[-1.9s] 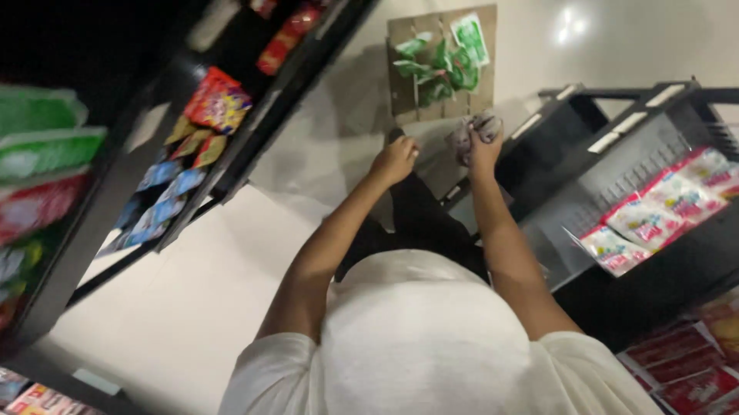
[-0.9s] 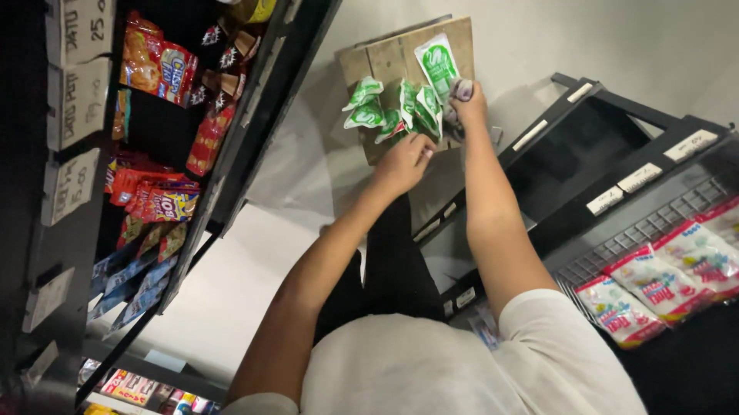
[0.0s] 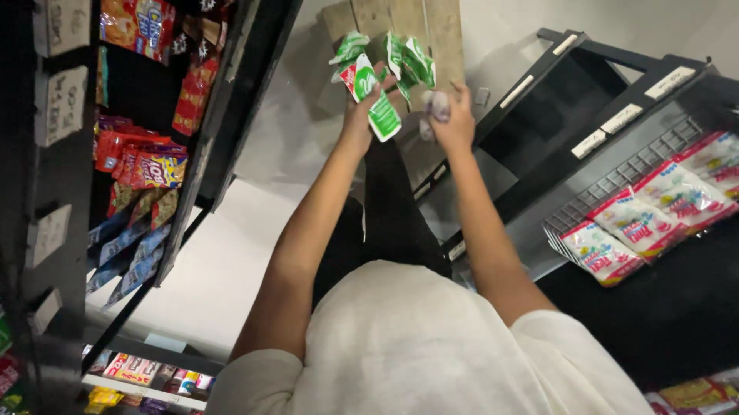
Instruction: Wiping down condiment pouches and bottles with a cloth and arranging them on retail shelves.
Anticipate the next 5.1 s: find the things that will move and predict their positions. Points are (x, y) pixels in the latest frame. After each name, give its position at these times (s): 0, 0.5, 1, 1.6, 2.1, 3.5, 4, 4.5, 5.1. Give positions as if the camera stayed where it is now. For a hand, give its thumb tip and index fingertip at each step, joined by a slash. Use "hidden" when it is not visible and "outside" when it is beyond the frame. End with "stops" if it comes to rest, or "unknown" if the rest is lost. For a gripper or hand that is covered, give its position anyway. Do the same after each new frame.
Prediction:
purple-grey cloth: (435, 113) (451, 127) (395, 163) (198, 226) (149, 344) (178, 387) (145, 388) (163, 333) (197, 183)
green swan-logo pouch: (373, 98) (349, 116) (319, 184) (196, 285) (165, 330) outside outside (73, 408) outside
green swan-logo pouch: (421, 65) (424, 104) (296, 239) (118, 355) (103, 384) outside outside outside (24, 357)
left hand: (380, 82)/(376, 71) (364, 111)/(363, 107) (352, 181)/(355, 163) (216, 257)/(220, 241) (184, 286)/(194, 275) (112, 369)/(125, 322) (97, 389)/(96, 344) (167, 325)/(147, 280) (94, 237)/(89, 226)
right hand: (429, 117)/(438, 95) (439, 121)/(452, 116) (393, 171)/(385, 156) (198, 237)/(182, 194) (160, 345)/(98, 338) (209, 390)/(154, 386) (176, 408)/(131, 384) (175, 361)/(145, 308) (183, 195)/(166, 156)

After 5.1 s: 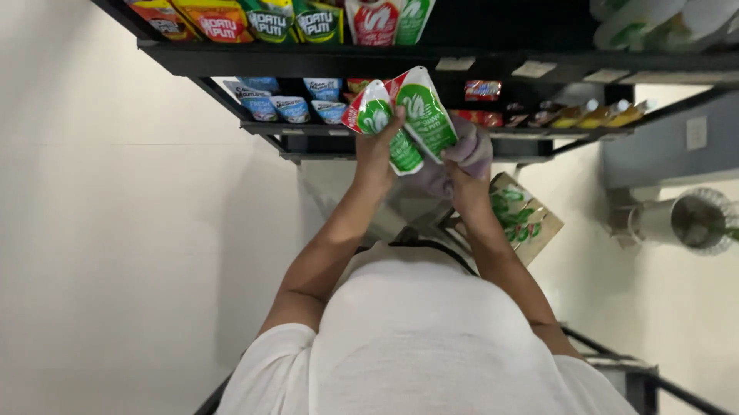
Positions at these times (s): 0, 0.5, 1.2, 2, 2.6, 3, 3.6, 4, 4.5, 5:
purple-grey cloth: (460, 156) (482, 77) (428, 19) (390, 71) (394, 65) (393, 59) (393, 58) (395, 64) (402, 53) (405, 69)
green swan-logo pouch: (425, 112) (460, 54) outside outside outside outside outside outside outside outside
green swan-logo pouch: (381, 127) (406, 76) outside (358, 46) (391, 36) (392, 28) (388, 28) (390, 34) (388, 34) (390, 51)
left hand: (402, 115)/(392, 105) (436, 67)/(430, 47) outside (373, 30)/(371, 32) (399, 43)/(386, 24) (395, 32)/outside (393, 27)/(385, 27) (394, 35)/(389, 29) (391, 36)/(385, 29) (396, 52)/(388, 50)
right hand: (447, 151)/(464, 130) (459, 85)/(484, 27) (427, 19)/outside (429, 6)/outside outside outside outside outside outside outside

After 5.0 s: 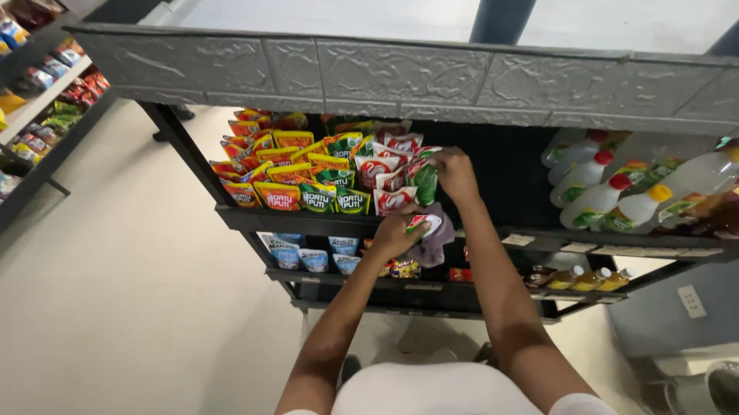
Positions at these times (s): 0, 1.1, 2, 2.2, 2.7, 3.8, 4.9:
purple-grey cloth: (434, 239) (480, 231) (438, 290) (461, 274) (430, 315) (446, 256) (440, 246)
green swan-logo pouch: (423, 225) (428, 251) (400, 258) (402, 265) (411, 255) (451, 279) (436, 199)
left hand: (428, 227)/(420, 224) (414, 224)/(427, 228) (371, 230)/(402, 236) (376, 245)/(394, 247) (385, 237)/(399, 240) (434, 251)/(437, 246) (435, 192)/(430, 179)
right hand: (432, 163)/(430, 161) (478, 220)/(496, 209) (415, 316)/(409, 290) (480, 258)/(468, 260) (417, 287)/(429, 267) (495, 276)/(484, 259) (435, 226)/(451, 206)

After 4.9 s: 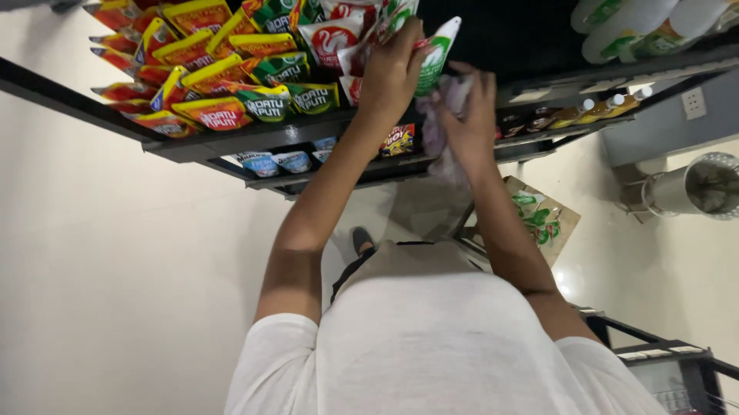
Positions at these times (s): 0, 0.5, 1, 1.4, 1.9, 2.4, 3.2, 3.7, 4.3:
purple-grey cloth: (445, 127) (410, 130) (415, 120) (499, 136) (522, 155) (529, 208) (548, 228) (479, 219) (309, 222)
green swan-logo pouch: (432, 60) (413, 61) (406, 63) (403, 35) stops
green swan-logo pouch: hidden hidden hidden hidden (553, 174) (553, 174) (545, 206) (451, 220) (288, 208)
left hand: (429, 49)/(421, 30) (410, 50)/(396, 40) (391, 54)/(401, 38) (473, 135)/(458, 109) (511, 144)/(517, 135) (518, 189)/(513, 187) (507, 216)/(506, 200) (451, 237)/(450, 228) (283, 221)/(295, 210)
right hand: (434, 99)/(453, 65) (408, 104)/(429, 71) (414, 111)/(424, 62) (529, 122)/(548, 129) (544, 159)/(544, 153) (533, 208)/(539, 200) (548, 224)/(544, 223) (481, 215)/(472, 193) (297, 239)/(287, 214)

